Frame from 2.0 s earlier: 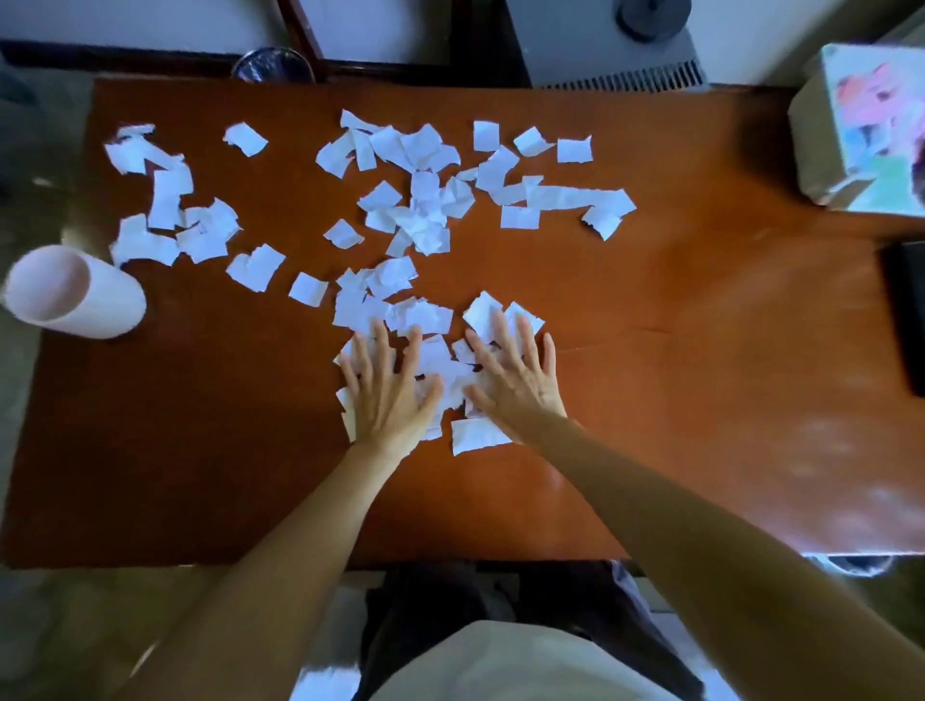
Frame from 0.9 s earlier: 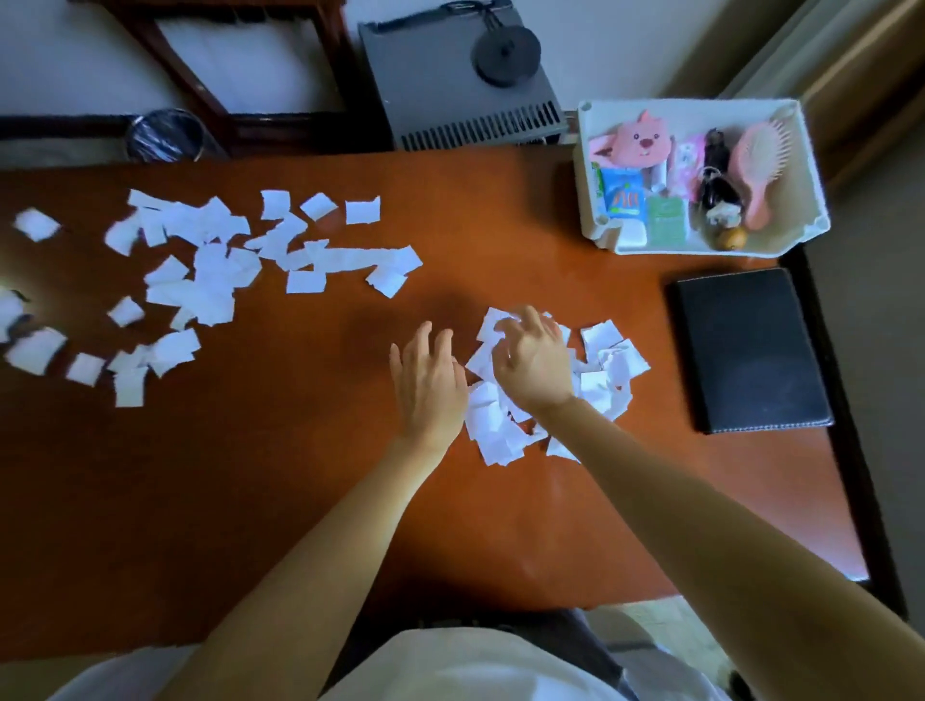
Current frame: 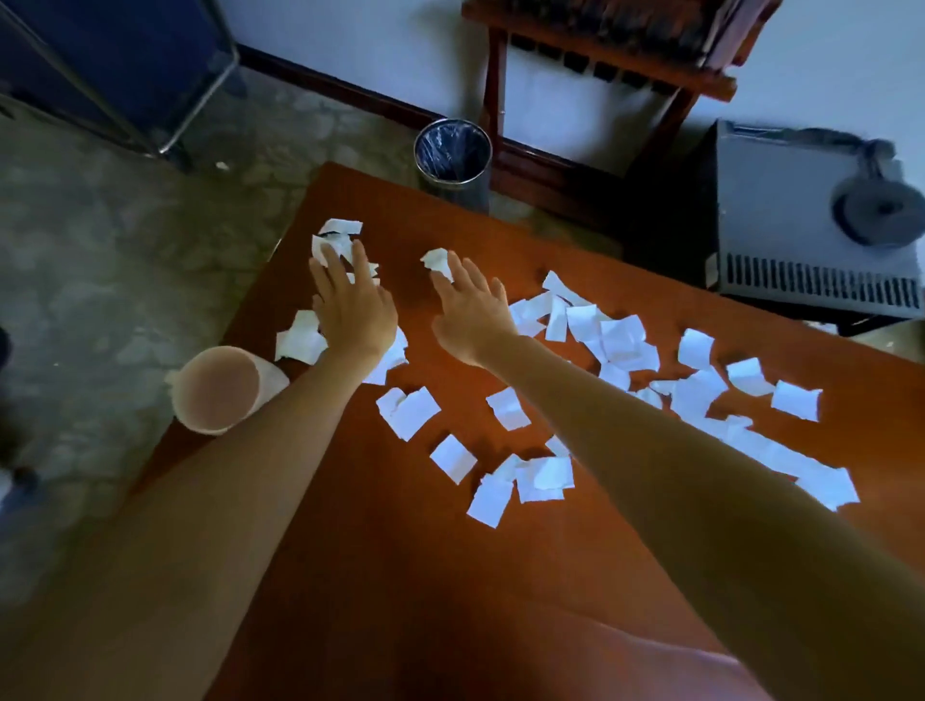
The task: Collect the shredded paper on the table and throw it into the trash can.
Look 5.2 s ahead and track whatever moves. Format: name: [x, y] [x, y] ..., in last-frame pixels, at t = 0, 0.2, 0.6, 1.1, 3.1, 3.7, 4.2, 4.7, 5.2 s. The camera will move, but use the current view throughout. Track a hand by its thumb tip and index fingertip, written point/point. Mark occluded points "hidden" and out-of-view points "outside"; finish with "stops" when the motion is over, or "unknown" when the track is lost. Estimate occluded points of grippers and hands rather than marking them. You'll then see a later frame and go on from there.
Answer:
pile of white paper scraps: [578, 361] [578, 361] [556, 374] [560, 381] [829, 642] outside outside outside outside
left hand: [377, 282]/[349, 237] [377, 261]/[354, 221] [404, 326]/[389, 293] [380, 272]/[355, 241] [689, 606]/[666, 555] [886, 696]/[842, 650] [784, 410]/[766, 354] [802, 429]/[799, 386] [883, 595]/[884, 542]
right hand: [436, 307]/[429, 260] [428, 300]/[420, 255] [453, 336]/[439, 312] [428, 307]/[425, 274] [763, 588]/[736, 547] outside [874, 490]/[902, 456] [848, 493]/[842, 444] outside

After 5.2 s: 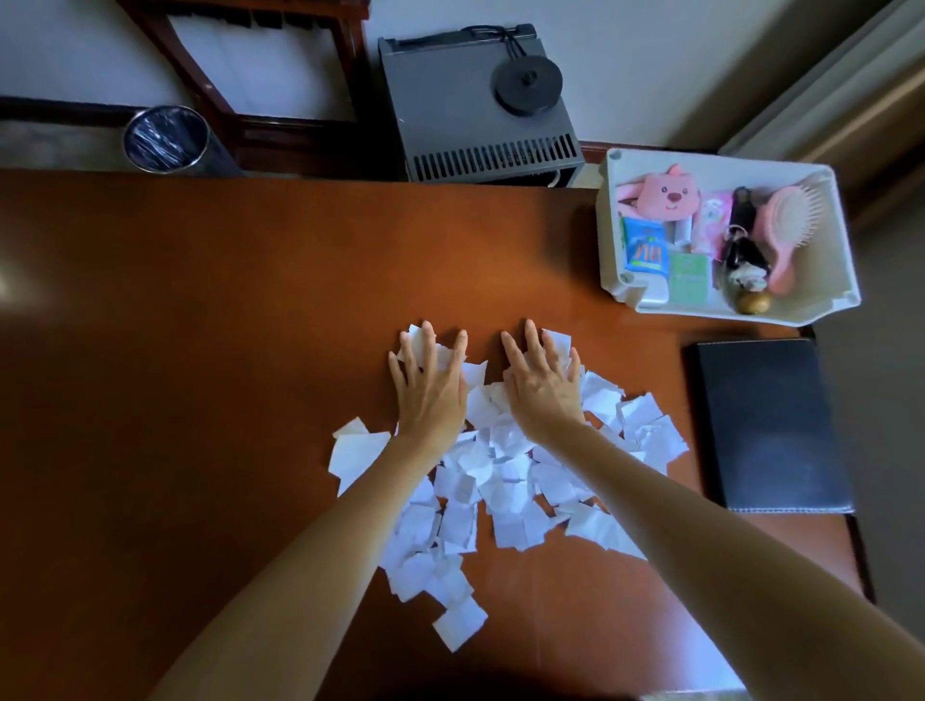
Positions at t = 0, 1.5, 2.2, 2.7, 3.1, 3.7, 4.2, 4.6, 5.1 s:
pile of white paper scraps: [494, 470] [506, 541] [506, 541] [506, 541] [506, 541] hidden hidden hidden hidden
handful of white paper scraps: hidden [605, 456] [698, 486] [768, 534] outside [861, 624] [750, 592] [725, 587] [717, 593]
left hand: [461, 370]/[460, 331] [561, 516]/[568, 482] [657, 530]/[661, 551] [737, 574]/[747, 614] outside [872, 628]/[881, 650] [767, 580]/[775, 594] [734, 580]/[734, 573] [761, 586]/[762, 580]
right hand: [513, 368]/[509, 330] [688, 487]/[680, 467] [771, 504]/[759, 513] [834, 563]/[816, 555] outside [895, 666]/[896, 673] [787, 623]/[790, 624] [771, 617]/[759, 610] [789, 633]/[786, 617]

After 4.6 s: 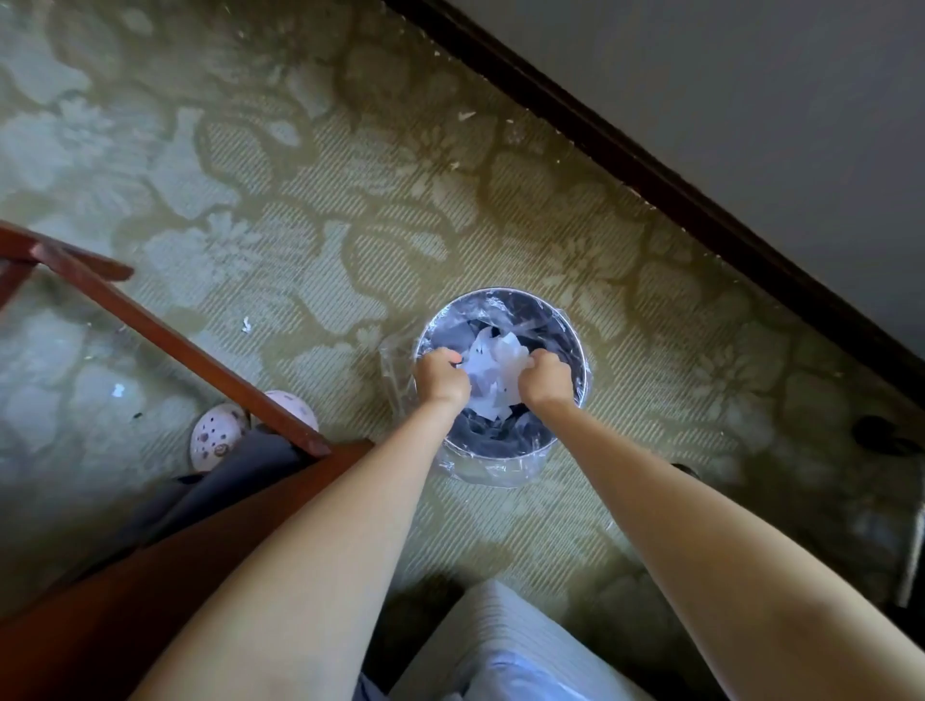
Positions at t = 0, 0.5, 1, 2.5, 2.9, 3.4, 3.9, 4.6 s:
handful of white paper scraps: [494, 373] [492, 392] stops
left hand: [452, 380]/[458, 364] [424, 387]/[440, 365] unknown
right hand: [537, 369]/[526, 371] [539, 388]/[536, 358] [514, 326]/[478, 270] unknown

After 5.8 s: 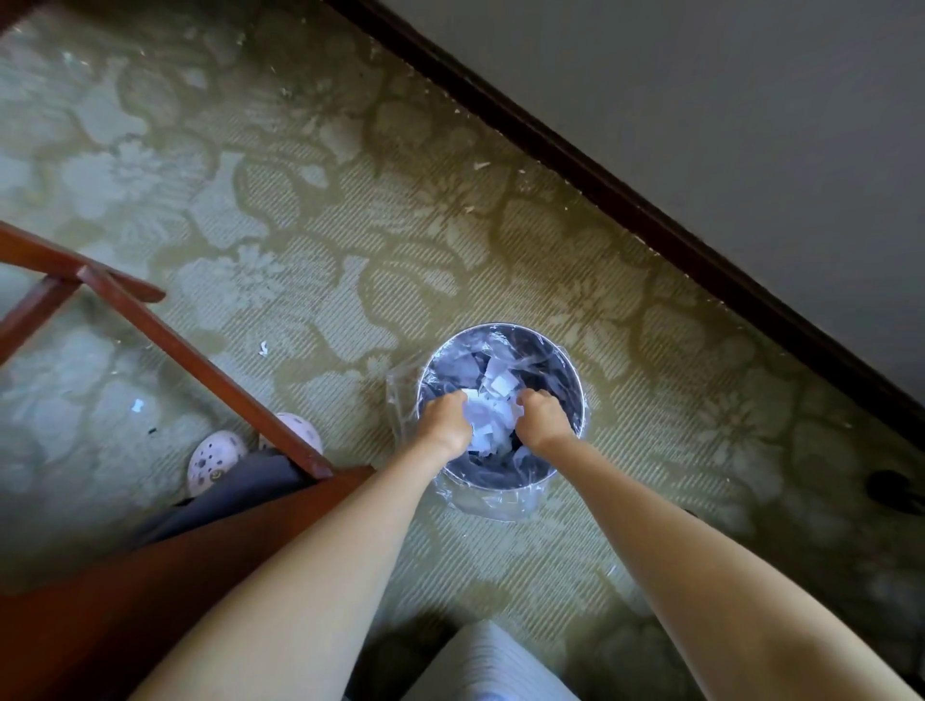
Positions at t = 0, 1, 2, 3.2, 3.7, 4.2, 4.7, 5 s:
handful of white paper scraps: [491, 412] [477, 467] [477, 467] [477, 467] [477, 467] [477, 467] [477, 467] hidden
handful of white paper scraps: hidden hidden hidden hidden hidden hidden [458, 278] [481, 335]

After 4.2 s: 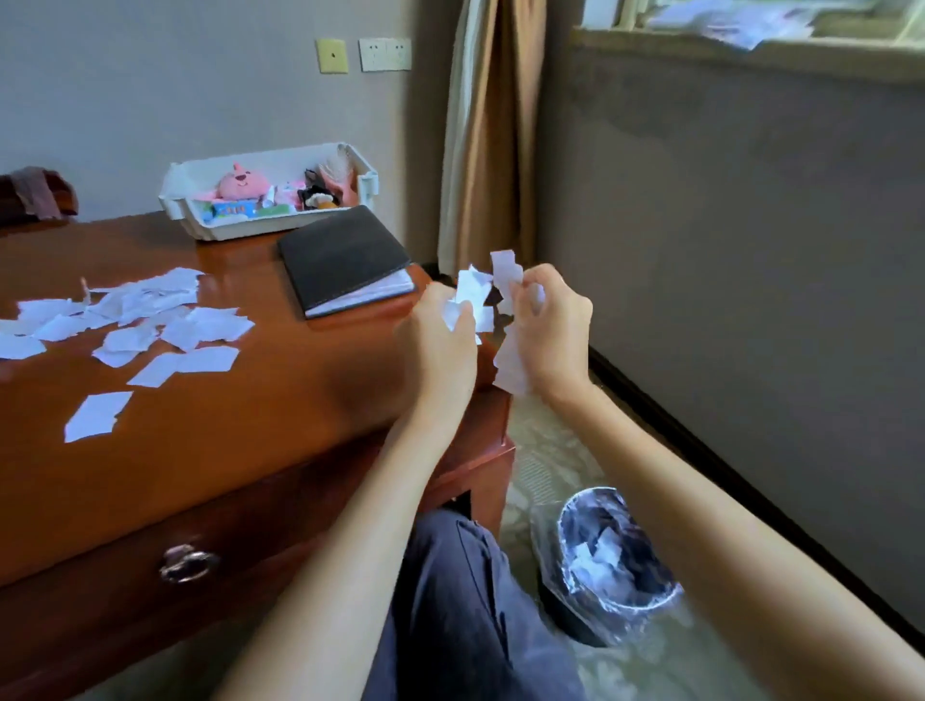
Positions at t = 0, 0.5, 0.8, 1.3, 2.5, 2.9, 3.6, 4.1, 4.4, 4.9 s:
handful of white paper scraps: [488, 304] [633, 419] [618, 484] [605, 560] [606, 577] [606, 577] [606, 577] [606, 577] [606, 577] hidden
small white paper scrap: hidden [658, 534] [658, 534] [658, 534] [658, 534] [658, 534] [648, 640] [698, 576] [703, 513] hidden
left hand: [454, 294]/[454, 293] [629, 404]/[634, 411] [618, 451]/[608, 455] [602, 523]/[600, 523] [610, 519]/[613, 523] [637, 578]/[647, 573] [620, 620]/[623, 617] [603, 622]/[616, 611] [609, 567]/[612, 558] [608, 427]/[613, 423]
right hand: [525, 279]/[523, 300] [671, 404]/[668, 422] [659, 460]/[667, 476] [632, 539]/[634, 551] [642, 558]/[642, 546] [676, 672]/[677, 681] outside [669, 662]/[667, 660] [670, 568]/[664, 561] [665, 460]/[659, 457]

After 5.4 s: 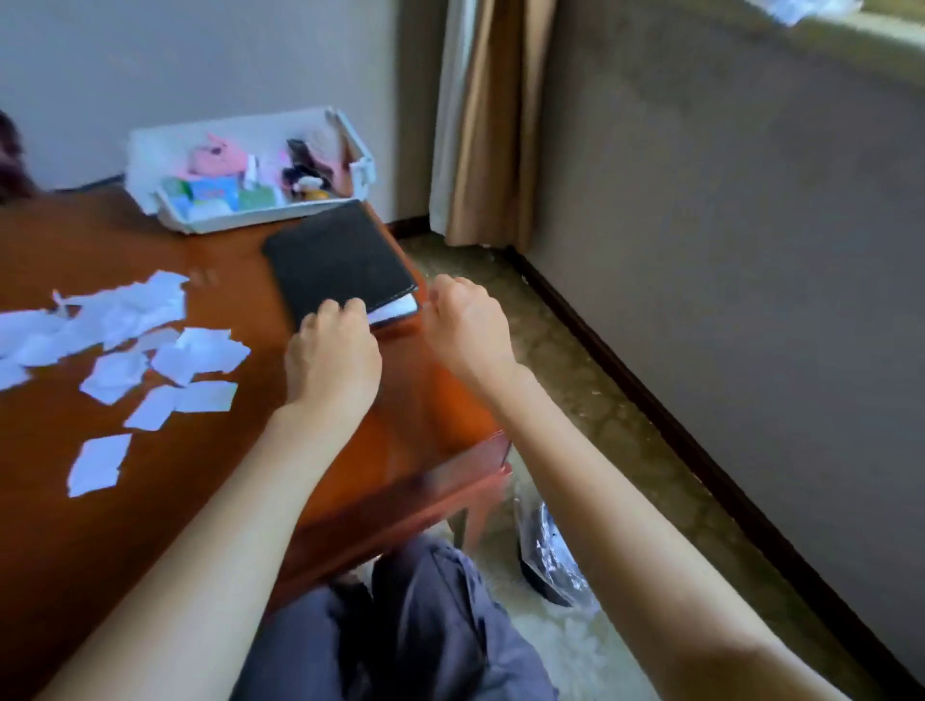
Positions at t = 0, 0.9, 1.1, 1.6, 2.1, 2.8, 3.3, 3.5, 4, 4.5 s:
pile of white paper scraps: [123, 340] [12, 373] [56, 353] [84, 325] [84, 325] [84, 325] [84, 325] hidden hidden hidden
handful of white paper scraps: hidden hidden [71, 403] [106, 385] [121, 378] [230, 305] [559, 341] [651, 392] [641, 466] [591, 506]
left hand: [350, 315]/[351, 303] outside [17, 421]/[21, 395] [73, 409]/[14, 378] [18, 386]/[15, 363] [130, 281]/[147, 267] [539, 315]/[546, 315] [644, 363]/[646, 364] [636, 451]/[634, 455] [576, 495]/[572, 498]
right hand: [439, 298]/[437, 301] [79, 403]/[74, 361] [120, 392]/[120, 369] [138, 379]/[181, 335] [191, 333]/[212, 338] [283, 268]/[290, 280] [592, 313]/[590, 325] [678, 368]/[674, 381] [663, 470]/[659, 478] [609, 513]/[604, 518]

